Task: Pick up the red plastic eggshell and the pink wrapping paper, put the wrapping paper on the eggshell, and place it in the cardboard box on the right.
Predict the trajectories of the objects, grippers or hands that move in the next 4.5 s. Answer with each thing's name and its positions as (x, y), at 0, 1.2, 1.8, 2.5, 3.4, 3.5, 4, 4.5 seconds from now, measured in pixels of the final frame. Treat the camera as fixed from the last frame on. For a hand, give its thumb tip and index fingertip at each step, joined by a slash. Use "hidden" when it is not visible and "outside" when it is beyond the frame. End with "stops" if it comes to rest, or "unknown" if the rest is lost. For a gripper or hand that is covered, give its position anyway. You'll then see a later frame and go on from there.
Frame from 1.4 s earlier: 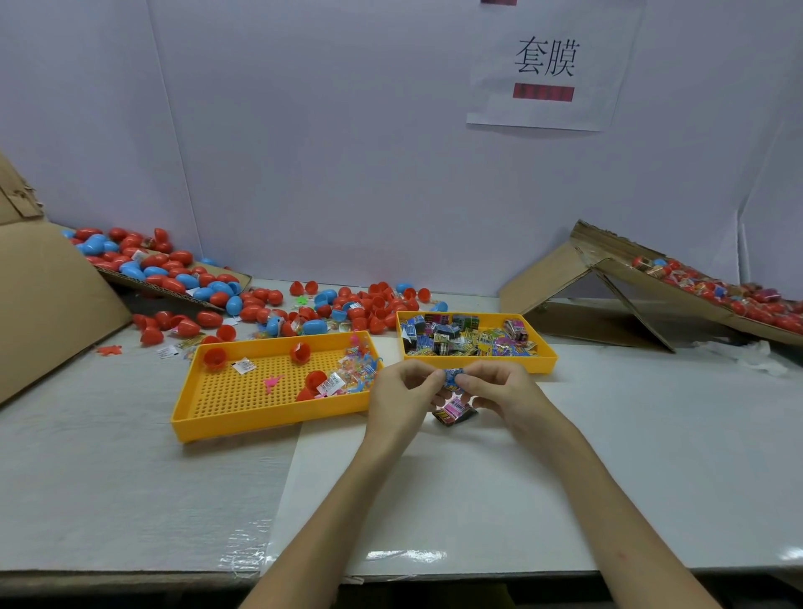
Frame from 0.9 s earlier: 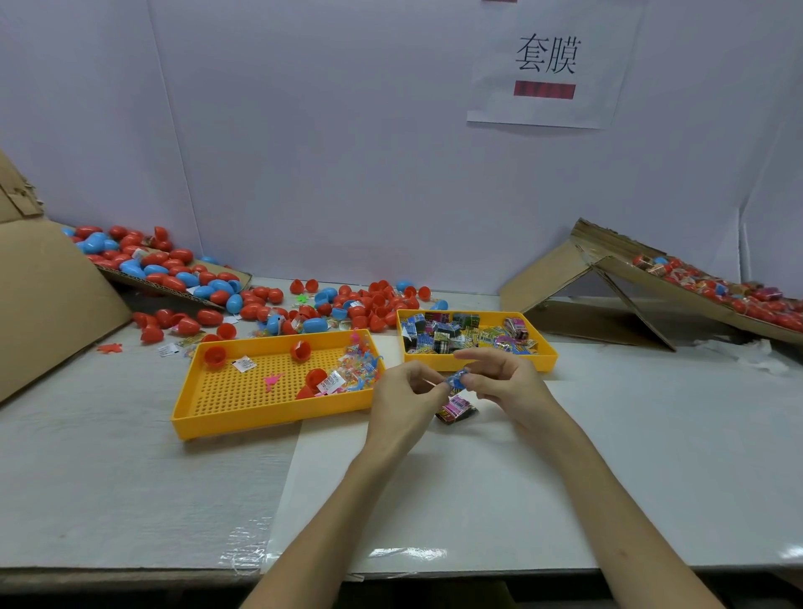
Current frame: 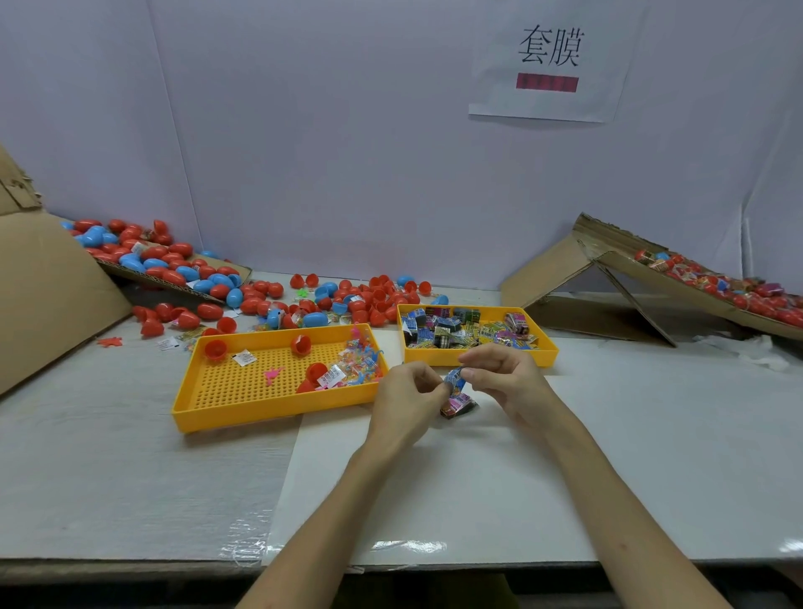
blue printed wrapper sleeve: (454, 379) (448, 381) (449, 379) (463, 342) (456, 360) (458, 362) (467, 369) (476, 376)
left hand: (449, 379)/(446, 389) (429, 376)/(436, 365) (436, 366)/(438, 365) (452, 363)/(455, 360) (207, 272)/(196, 257) unknown
right hand: (460, 375)/(456, 361) (460, 370)/(449, 359) (477, 353)/(453, 353) (494, 340)/(472, 326) (485, 357)/(451, 351) unknown

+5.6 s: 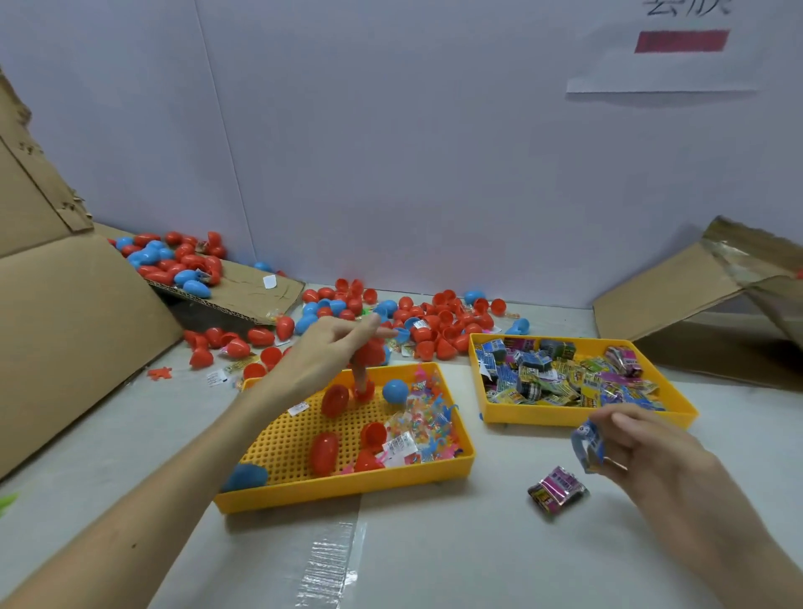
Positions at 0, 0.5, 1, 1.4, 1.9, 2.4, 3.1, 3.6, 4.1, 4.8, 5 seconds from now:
blue printed wrapper sleeve: (587, 446) hidden hidden hidden (608, 447) (568, 431) (590, 431) (590, 440) (579, 438) (574, 445) (574, 445)
red plastic egg: hidden hidden hidden hidden (379, 246) (412, 299) (520, 412) (525, 417) (540, 429) (544, 443) (550, 452)
red plastic egg: hidden hidden hidden hidden (351, 280) (368, 405) stops
red plastic egg: (369, 353) (338, 417) stops

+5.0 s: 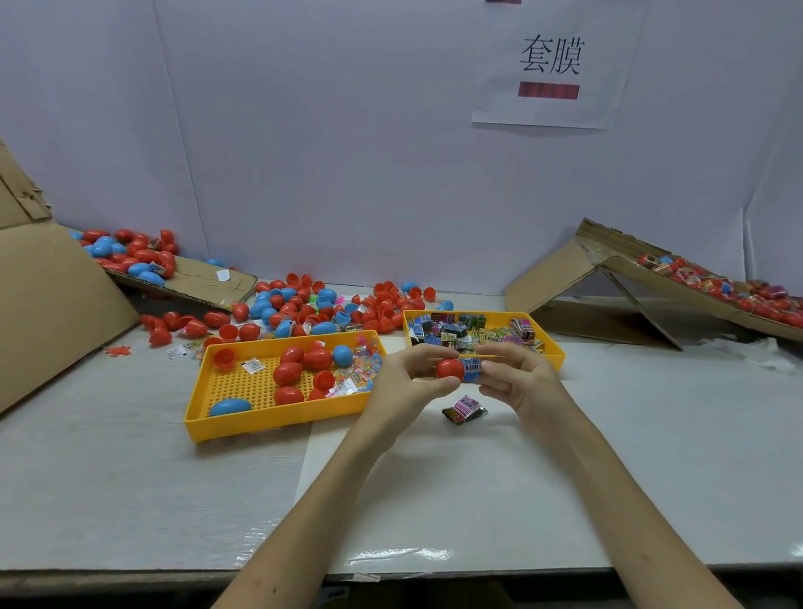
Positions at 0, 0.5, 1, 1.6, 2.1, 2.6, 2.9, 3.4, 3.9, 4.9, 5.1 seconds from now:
blue printed wrapper sleeve: (470, 369) (468, 374) (467, 377) (466, 377) (467, 378) (466, 386) (462, 371) (443, 337) stops
red plastic egg: (450, 369) (450, 373) (449, 374) (449, 375) (450, 377) (449, 385) (447, 376) (436, 349) (448, 351) stops
left hand: (461, 376)/(460, 353) (461, 382)/(459, 355) (458, 382)/(462, 357) (455, 383)/(461, 357) (457, 386)/(465, 361) (452, 393)/(465, 369) (453, 382)/(457, 359) (439, 351)/(434, 337) (447, 354)/(447, 338) stops
right hand: (478, 364)/(473, 349) (471, 365)/(467, 362) (468, 371)/(466, 365) (468, 371)/(466, 365) (469, 373)/(467, 366) (466, 382)/(467, 372) (469, 375)/(468, 363) (450, 371)/(461, 359) (454, 364)/(469, 343) stops

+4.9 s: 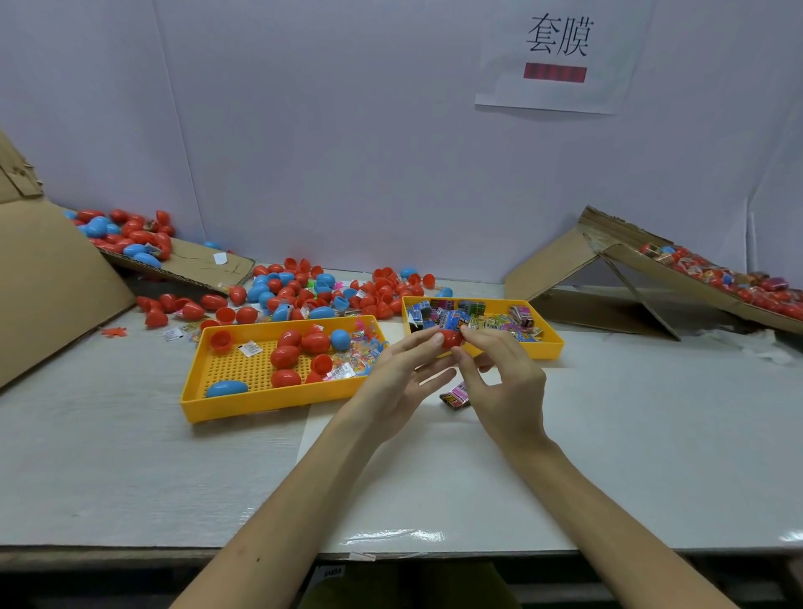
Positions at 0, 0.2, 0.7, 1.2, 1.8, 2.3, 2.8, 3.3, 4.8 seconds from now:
blue printed wrapper sleeve: (448, 321) (448, 322) (450, 324) (451, 326) (445, 325) (447, 324) (441, 334) (441, 334) (452, 353)
red plastic egg: (448, 338) (449, 339) (453, 341) (453, 339) (450, 340) (451, 340) (446, 344) (444, 344) (446, 355)
left hand: (445, 335)/(452, 327) (447, 337)/(452, 327) (443, 335)/(448, 333) (445, 338)/(446, 332) (440, 333)/(460, 337) (444, 331)/(462, 336) (445, 334)/(449, 330) (436, 337)/(445, 321) (439, 334)/(454, 345)

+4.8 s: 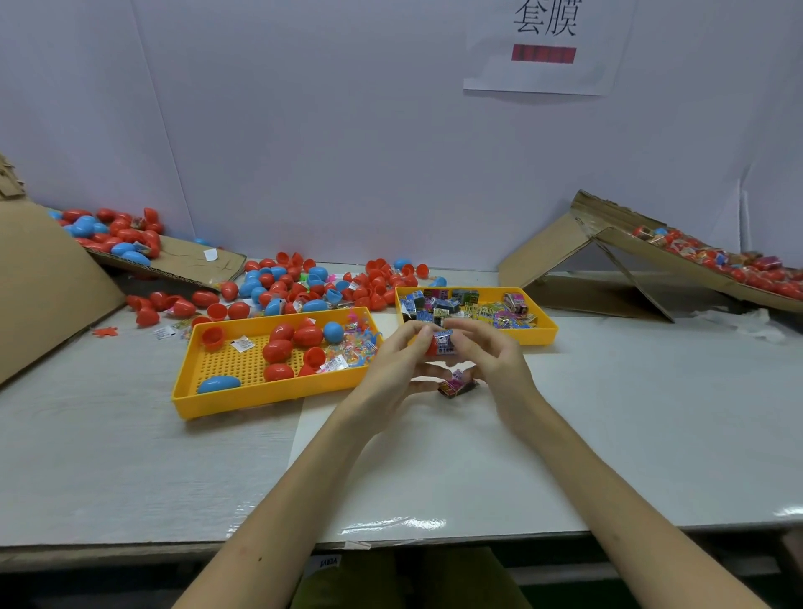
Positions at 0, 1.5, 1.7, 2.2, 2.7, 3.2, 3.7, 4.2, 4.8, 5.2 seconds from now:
left hand: (431, 323)/(446, 333) (431, 327)/(434, 325) (428, 328)/(432, 328) (429, 325)/(432, 325) (429, 326)/(431, 326) (430, 326)/(427, 324) (436, 327)/(430, 328) (433, 324)/(439, 329) (431, 323)/(443, 331) (433, 321)/(447, 324)
right hand: (452, 335)/(444, 323) (451, 342)/(453, 338) (450, 338)/(448, 341) (451, 338)/(450, 339) (451, 337)/(453, 344) (450, 337)/(452, 342) (449, 341)/(449, 344) (461, 331)/(457, 314) (446, 342)/(441, 334) (450, 339)/(444, 330)

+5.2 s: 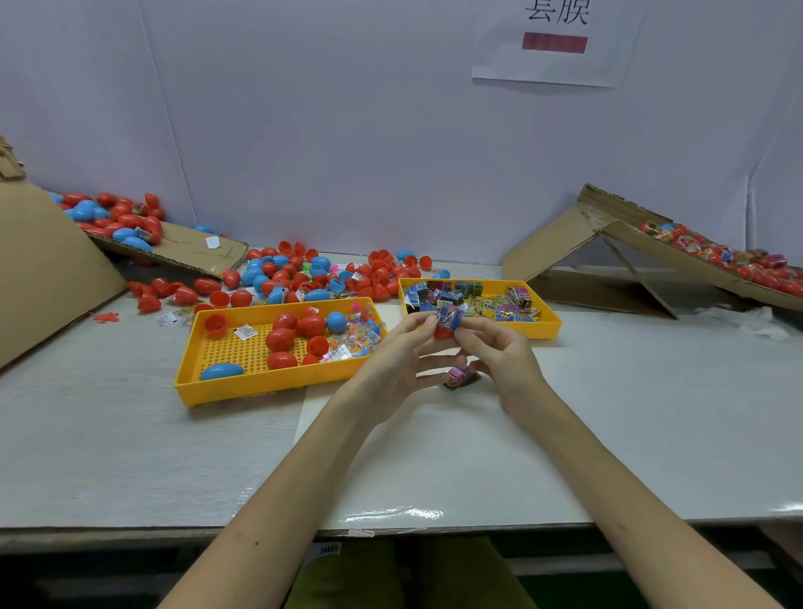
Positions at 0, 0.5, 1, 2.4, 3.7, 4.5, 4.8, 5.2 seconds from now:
left hand: (438, 312)/(452, 315) (430, 313)/(449, 323) (438, 315)/(449, 324) (445, 319)/(461, 329) (442, 322)/(469, 332) stops

